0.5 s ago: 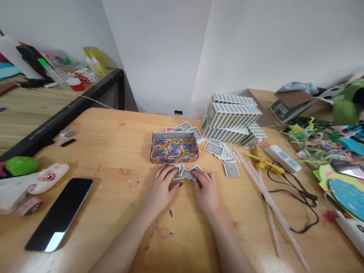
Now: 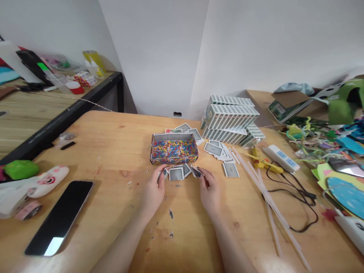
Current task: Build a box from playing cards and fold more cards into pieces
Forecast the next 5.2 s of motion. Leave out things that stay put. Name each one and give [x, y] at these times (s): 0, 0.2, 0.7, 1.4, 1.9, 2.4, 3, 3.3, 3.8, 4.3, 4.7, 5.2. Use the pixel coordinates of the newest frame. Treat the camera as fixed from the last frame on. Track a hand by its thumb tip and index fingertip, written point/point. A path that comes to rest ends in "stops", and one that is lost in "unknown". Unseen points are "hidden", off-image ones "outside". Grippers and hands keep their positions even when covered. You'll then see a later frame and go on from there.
bunch of folded playing cards: [181, 172] [181, 172] [186, 175] [186, 175] [184, 175] [185, 174] [183, 179] [185, 175] [180, 176] [183, 176] [185, 176] [183, 180]
left hand: [163, 175]/[165, 166] [164, 175]/[168, 166] [174, 181]/[178, 171] [171, 182]/[177, 170] [174, 183]/[174, 171] [180, 183]/[181, 168] [177, 186]/[182, 173] [176, 183]/[179, 170] [173, 184]/[181, 169] [184, 183]/[184, 177] [185, 185]/[188, 176] [183, 184]/[190, 176]
right hand: [202, 176]/[197, 170] [202, 177]/[198, 170] [200, 189]/[199, 169] [190, 184]/[195, 168] [191, 181]/[194, 169] [187, 181]/[190, 165] [187, 185]/[185, 171] [192, 179]/[191, 172] [189, 180]/[184, 177] [202, 172]/[199, 171] [205, 171]/[204, 173] [204, 172]/[202, 174]

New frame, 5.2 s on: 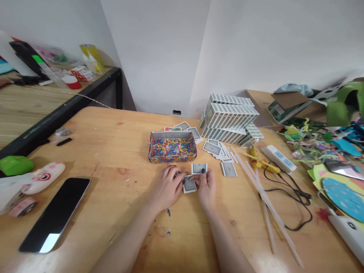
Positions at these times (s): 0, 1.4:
left hand: [181, 183]/[188, 175] [179, 184]/[181, 169]

